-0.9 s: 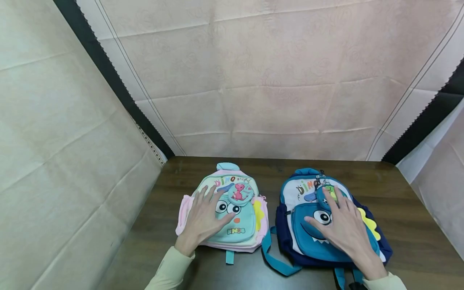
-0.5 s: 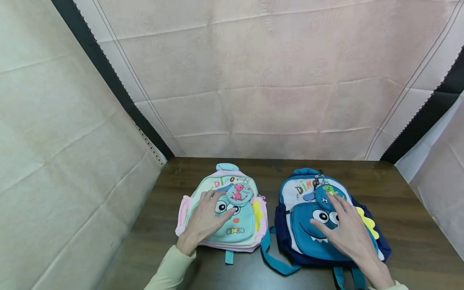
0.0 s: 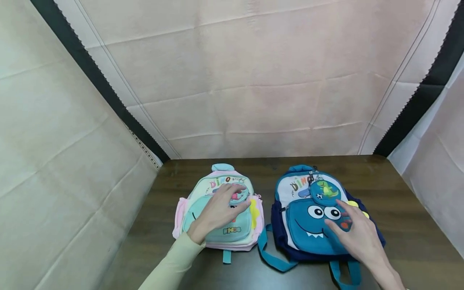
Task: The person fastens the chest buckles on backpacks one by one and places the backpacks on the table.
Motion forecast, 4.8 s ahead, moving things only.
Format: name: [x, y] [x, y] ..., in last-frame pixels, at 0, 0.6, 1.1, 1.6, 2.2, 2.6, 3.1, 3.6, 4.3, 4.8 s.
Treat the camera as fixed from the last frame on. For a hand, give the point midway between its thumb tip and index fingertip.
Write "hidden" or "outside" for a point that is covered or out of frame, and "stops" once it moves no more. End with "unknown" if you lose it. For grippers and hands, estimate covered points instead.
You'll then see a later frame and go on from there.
left hand: [246, 195] [280, 190] [296, 186] [307, 181] [316, 175] [320, 174] [322, 174] [323, 176] stops
right hand: [329, 210] [351, 224] [368, 234] [373, 239] stops

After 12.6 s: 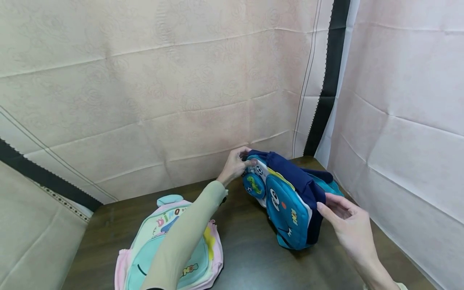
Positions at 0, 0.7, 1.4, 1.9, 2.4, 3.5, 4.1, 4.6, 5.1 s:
blue dinosaur backpack: [288, 197] [287, 196] [284, 196] [282, 197] [278, 200] [274, 208] [271, 210] stops
left hand: [255, 158] [255, 158] [250, 159] [246, 160] [241, 163] [239, 176] [236, 180] stops
right hand: [317, 199] [313, 206] [306, 211] [303, 216] [299, 217] [286, 230] [278, 239] [273, 246] [282, 242]

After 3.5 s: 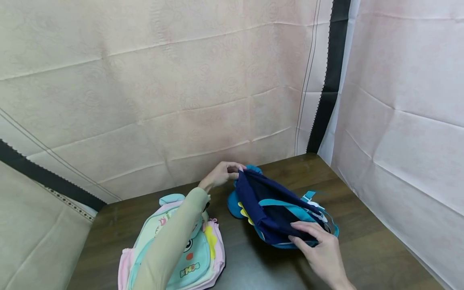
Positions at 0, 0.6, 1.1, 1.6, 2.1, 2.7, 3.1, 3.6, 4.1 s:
left hand: [240, 175] [238, 179] [238, 178] [236, 177] [235, 180] [235, 181] [235, 184] stops
right hand: [288, 230] [280, 239] [275, 246] [285, 242] [306, 226] [310, 223] stops

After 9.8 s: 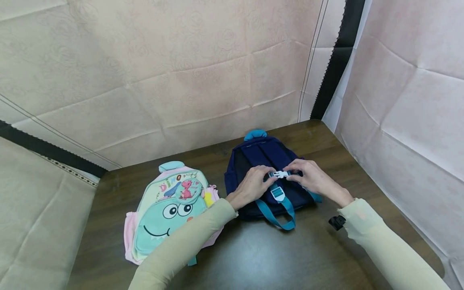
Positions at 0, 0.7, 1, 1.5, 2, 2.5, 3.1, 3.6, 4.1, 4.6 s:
left hand: [275, 176] [275, 177] [274, 179] [273, 178] [273, 178] [272, 183] [268, 188] [255, 190] [238, 187] [216, 179]
right hand: [284, 175] [285, 174] [285, 175] [283, 175] [281, 176] [278, 180] [276, 182] [273, 183] [259, 196] [235, 219]

